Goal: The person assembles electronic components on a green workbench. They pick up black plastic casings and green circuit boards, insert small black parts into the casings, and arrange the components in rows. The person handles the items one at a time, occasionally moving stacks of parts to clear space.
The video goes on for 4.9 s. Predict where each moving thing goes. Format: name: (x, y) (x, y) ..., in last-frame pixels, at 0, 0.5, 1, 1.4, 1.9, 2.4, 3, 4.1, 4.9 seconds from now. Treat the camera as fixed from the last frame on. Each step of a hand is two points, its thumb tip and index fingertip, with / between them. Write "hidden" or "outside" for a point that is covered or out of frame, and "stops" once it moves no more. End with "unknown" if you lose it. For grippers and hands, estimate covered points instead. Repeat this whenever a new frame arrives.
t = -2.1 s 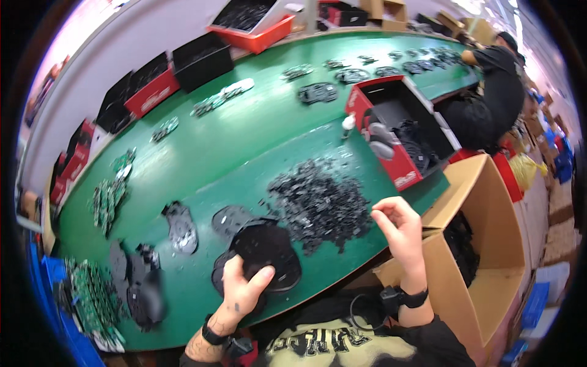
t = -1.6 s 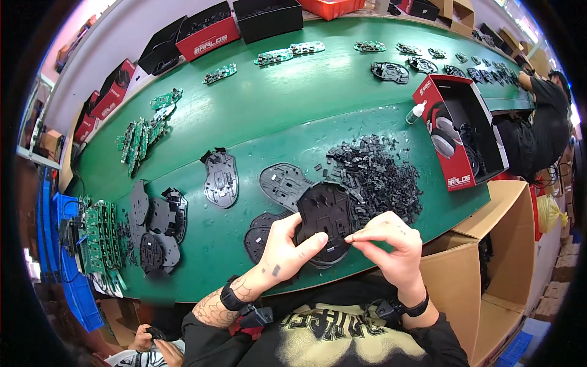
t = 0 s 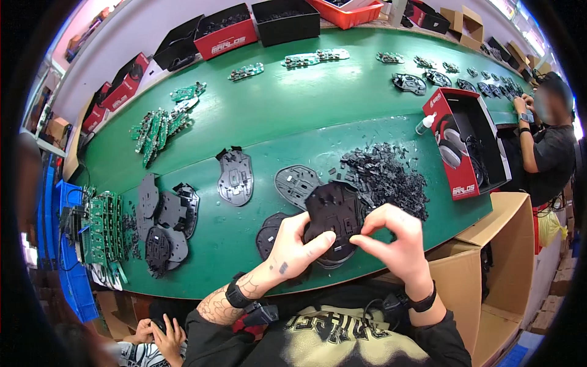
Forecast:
stack of black plastic casings: (333, 218) (266, 186) (295, 200) (320, 231) (309, 217) (314, 218) (319, 210) (282, 193) (322, 224)
black plastic mouse casing: (298, 185) (301, 178) (395, 222) (340, 233) (318, 224) (329, 222) (336, 215) (299, 195) hidden
black plastic mouse casing: (271, 235) (271, 235) (271, 235) (271, 235) (271, 235) (271, 235) (271, 235) (271, 235) (365, 244)
left hand: (330, 233)/(330, 220) (262, 206)/(259, 181) (283, 213)/(291, 190) (304, 223)/(327, 210) (304, 235)/(299, 195) (320, 233)/(312, 208) (329, 227)/(315, 207) (294, 210)/(281, 180) (327, 241)/(330, 207)
right hand: (357, 236)/(365, 226) (318, 196)/(328, 184) (408, 211)/(414, 193) (363, 224)/(362, 204) (434, 206)/(436, 197) (422, 212)/(421, 204) (360, 239)/(359, 231) (319, 257)/(338, 241) (383, 244)/(380, 218)

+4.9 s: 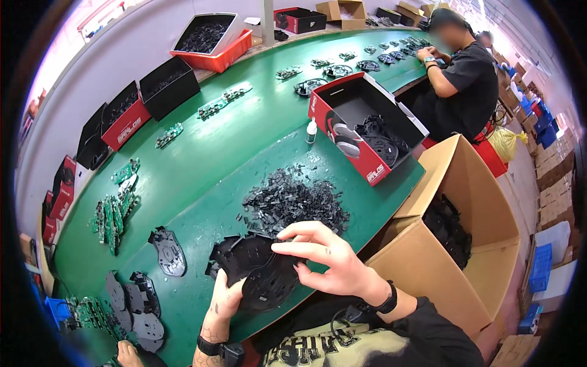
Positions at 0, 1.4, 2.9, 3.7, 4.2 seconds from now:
stack of black plastic casings: (248, 266) (248, 262) (244, 252) (186, 244) (162, 244)
black plastic mouse casing: (272, 275) (267, 269) (267, 257) (210, 242) hidden
black plastic mouse casing: hidden hidden hidden (226, 291) (249, 281)
left hand: (254, 280)/(252, 247) (254, 284)/(240, 245) (262, 269)/(241, 247) (204, 257)/(189, 239) (164, 252)/(184, 237)
right hand: (301, 265)/(277, 248) (351, 197)/(350, 194) (292, 272)/(285, 266) (250, 266)/(250, 252) (233, 260)/(224, 252)

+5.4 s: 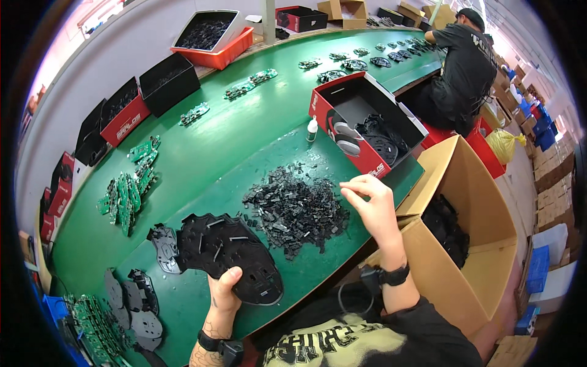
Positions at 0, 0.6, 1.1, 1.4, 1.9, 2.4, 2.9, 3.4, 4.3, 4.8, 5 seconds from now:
stack of black plastic casings: (225, 254) (232, 251) (255, 223) (263, 220) (264, 219) (262, 220) (261, 220) (235, 190) (234, 154) (230, 156) (229, 156)
black plastic mouse casing: (252, 273) (258, 270) (291, 241) (298, 234) (299, 233) (298, 234) (295, 234) (265, 193) (256, 152) stops
left hand: (236, 272)/(230, 239) (242, 270)/(232, 238) (280, 235)/(265, 219) (291, 232)/(267, 215) (292, 230)/(269, 214) (293, 229)/(265, 215) (287, 229)/(266, 214) (253, 192)/(236, 179) (249, 155)/(240, 144) (250, 154)/(234, 147) (242, 153)/(230, 149)
right hand: (343, 195)/(342, 188) (337, 195)/(342, 194) (328, 241)/(322, 234) (330, 241)/(325, 235) (326, 244)/(324, 237) (328, 246)/(326, 238) (319, 239)/(318, 230) (304, 157)/(303, 152) (295, 131)/(287, 131) (271, 149)/(272, 141) (271, 150)/(272, 149)

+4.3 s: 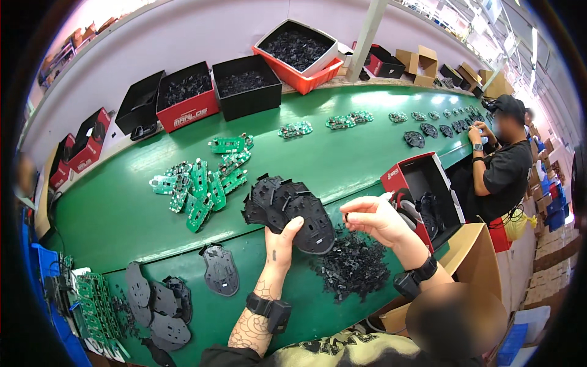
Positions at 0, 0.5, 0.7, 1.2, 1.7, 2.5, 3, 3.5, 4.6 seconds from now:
stack of black plastic casings: (284, 211) (280, 213) (279, 212) (272, 212) (269, 212) (270, 210) (269, 211) (267, 213) (249, 215)
black plastic mouse casing: hidden hidden hidden (286, 195) (282, 193) (268, 203) (267, 203) (261, 204) (282, 161)
black plastic mouse casing: (310, 225) (307, 222) (310, 224) (380, 135) (368, 142) stops
left hand: (300, 221)/(291, 200) (302, 221)/(285, 202) (294, 217)/(279, 202) (283, 219)/(287, 211) (280, 218)/(286, 211) (286, 218)/(285, 210) (284, 219)/(283, 211) (283, 220)/(282, 212) (262, 220)/(267, 212)
right hand: (351, 217)/(342, 210) (323, 221)/(325, 213) (324, 225)/(323, 221) (388, 132)/(386, 129) (386, 122)/(384, 118) (341, 238)/(341, 232) (348, 230)/(345, 225) (344, 243)/(343, 240) (332, 161)/(324, 150)

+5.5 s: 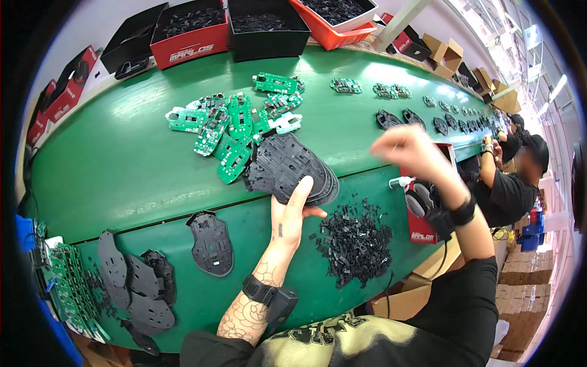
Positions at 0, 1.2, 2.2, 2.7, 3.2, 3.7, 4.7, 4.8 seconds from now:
stack of black plastic casings: (289, 170) (301, 180) (294, 180) (283, 193) (327, 202) (320, 197) (306, 198) (305, 197)
black plastic mouse casing: hidden (315, 177) (348, 111) (362, 117) stops
pile of green circuit boards: (238, 124) (238, 124) (238, 124) (203, 147) (193, 151) stops
green circuit board: hidden hidden hidden hidden (268, 157) (311, 101) (324, 89) (324, 89)
green circuit board: hidden hidden hidden (232, 87) (232, 87) (232, 87) (245, 92) (248, 91)
left hand: (307, 179)/(306, 171) (329, 194)/(321, 184) (315, 186)/(313, 179) (306, 197)/(301, 189) (342, 220)/(337, 210) (339, 214)/(337, 205) (326, 206)/(324, 200) (326, 206)/(323, 200)
right hand: (381, 156)/(377, 151) (334, 173)/(329, 165) (348, 94)/(356, 89) (234, 117)/(240, 93) (290, 151)/(293, 129) (315, 103)/(318, 89) (259, 91)/(245, 79) (263, 87)/(256, 77)

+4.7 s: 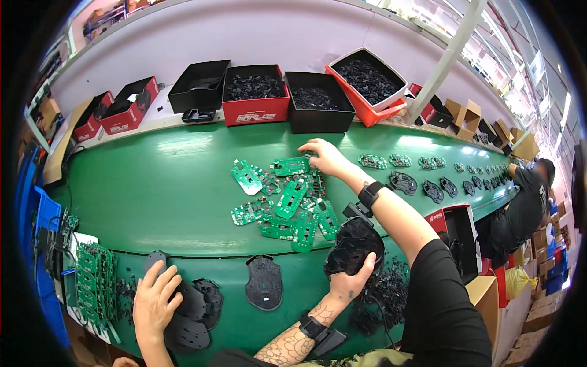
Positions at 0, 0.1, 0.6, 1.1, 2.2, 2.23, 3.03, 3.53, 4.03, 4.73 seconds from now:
green circuit board: (311, 161) (312, 160) (331, 159) (338, 162) (321, 169) stops
green circuit board: hidden hidden hidden hidden (243, 169) (243, 169) (288, 163) (318, 159) (314, 167) (314, 167)
green circuit board: (327, 219) (327, 219) (327, 219) (327, 219) (327, 219) (327, 219) (327, 219) (327, 219) (327, 219) (276, 166)
right hand: (313, 160)/(301, 148) (316, 157)/(310, 147) (343, 162)/(332, 150) (346, 166)/(346, 154) (278, 178)/(265, 169) (282, 177)/(271, 168) (308, 162)/(309, 152) (334, 164)/(331, 154) (289, 190)/(294, 174) (298, 168)/(293, 156)

